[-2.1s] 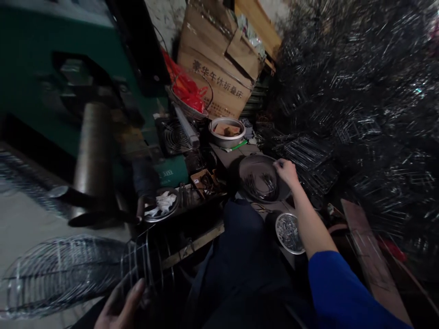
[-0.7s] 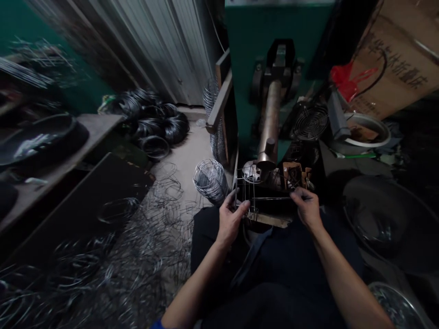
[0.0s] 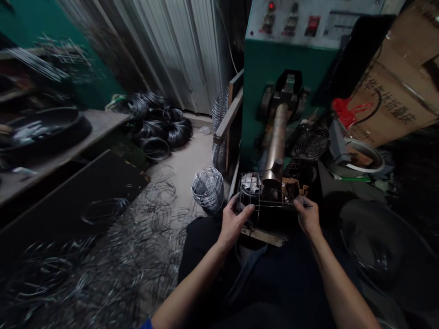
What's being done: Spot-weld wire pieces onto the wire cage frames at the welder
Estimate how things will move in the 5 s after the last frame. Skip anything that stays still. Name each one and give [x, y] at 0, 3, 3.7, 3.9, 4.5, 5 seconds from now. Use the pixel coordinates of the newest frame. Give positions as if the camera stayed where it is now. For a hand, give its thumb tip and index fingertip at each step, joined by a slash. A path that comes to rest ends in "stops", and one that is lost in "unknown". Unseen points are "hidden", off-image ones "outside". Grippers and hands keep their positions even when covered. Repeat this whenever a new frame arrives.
wire cage frame: [255, 203] [257, 217] [254, 212] [256, 209] [257, 204] [259, 203]
bent wire piece: hidden [381, 241] [278, 213] [280, 210] [280, 206] [282, 206]
left hand: [254, 206]/[245, 193] [258, 223]/[245, 206] [249, 227]/[239, 210] [251, 225]/[242, 209] [253, 218]/[242, 203] [255, 214]/[244, 201]
right hand: [293, 200]/[301, 211] [394, 229]/[392, 236] [294, 207]/[303, 218] [296, 204]/[305, 216] [295, 199]/[302, 209] [296, 196]/[304, 207]

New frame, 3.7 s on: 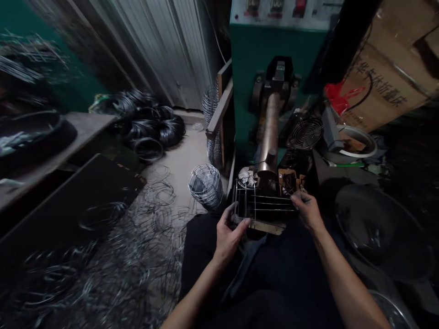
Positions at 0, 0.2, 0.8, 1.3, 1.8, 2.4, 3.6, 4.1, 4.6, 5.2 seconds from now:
wire cage frame: [252, 204] [254, 201] [255, 196] [256, 195] [255, 226] [243, 229] [257, 198] [259, 197] [256, 196] [256, 188]
left hand: [248, 219]/[238, 204] [250, 216]/[240, 202] [251, 210]/[240, 197] [253, 206]/[242, 194] [248, 259]/[247, 232] [235, 241]/[233, 225] [253, 209]/[242, 192] [255, 208]/[243, 192] [252, 206]/[240, 192] [253, 196]/[243, 184]
right hand: [291, 196]/[300, 207] [293, 193]/[302, 204] [292, 188]/[299, 198] [293, 185]/[301, 195] [294, 209]/[297, 219] [286, 225]/[287, 227] [294, 189]/[298, 195] [294, 188]/[299, 194] [286, 194]/[290, 202] [283, 185]/[290, 193]

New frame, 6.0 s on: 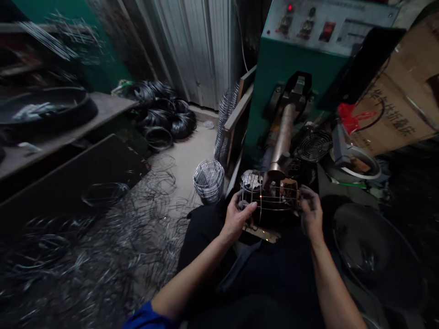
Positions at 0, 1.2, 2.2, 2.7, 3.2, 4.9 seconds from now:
wire cage frame: [264, 198] [263, 254] [263, 258] [264, 257] [264, 255] hidden
left hand: [258, 202]/[248, 191] [255, 201]/[260, 198] [247, 195]/[253, 193] [246, 196]/[253, 195] [246, 197]/[253, 197] unknown
right hand: [301, 202]/[300, 194] [284, 210]/[280, 201] [279, 201]/[275, 194] [280, 201]/[276, 194] [280, 200]/[276, 195] [343, 269]/[333, 264]

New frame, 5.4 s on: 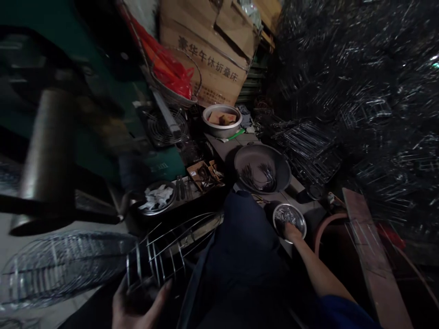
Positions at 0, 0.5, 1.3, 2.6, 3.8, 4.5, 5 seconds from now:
wire cage frame: hidden hidden [110, 264] [78, 266] [108, 279] [152, 292] [175, 288]
right hand: [282, 228]/[283, 229] [270, 203]/[268, 201] [153, 231]/[136, 237] [127, 221]/[123, 222] unknown

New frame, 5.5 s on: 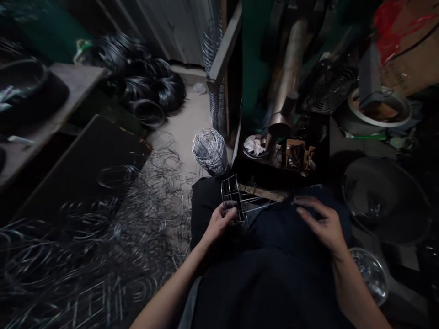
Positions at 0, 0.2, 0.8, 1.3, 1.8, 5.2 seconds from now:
wire cage frame: [239, 201] [243, 198] [250, 185] [247, 168] [243, 162] hidden
left hand: [233, 205]/[236, 204] [240, 202]/[239, 199] [244, 183]/[240, 179] [235, 169]/[232, 166] [232, 162]/[230, 158] unknown
right hand: [298, 210]/[294, 204] [287, 208]/[281, 203] [280, 188]/[271, 183] [275, 173]/[266, 167] [274, 164]/[264, 159] [373, 205]/[376, 205]

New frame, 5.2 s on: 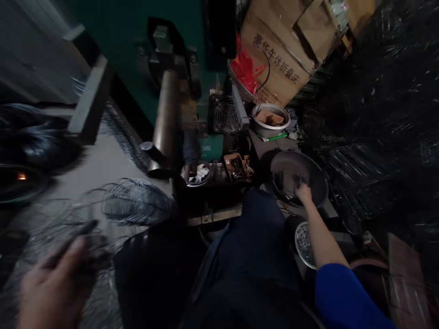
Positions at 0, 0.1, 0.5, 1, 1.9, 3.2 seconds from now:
wire cage frame: hidden [147, 239] [163, 227] [155, 223] [169, 203] [174, 192]
bent wire piece: [294, 187] [301, 189] [262, 187] [203, 207] [207, 191] [212, 182]
right hand: [295, 187]/[297, 185] [306, 179]/[308, 179] [277, 183]/[277, 185] [219, 196]/[234, 203] [218, 181]/[232, 187] [221, 173]/[234, 178]

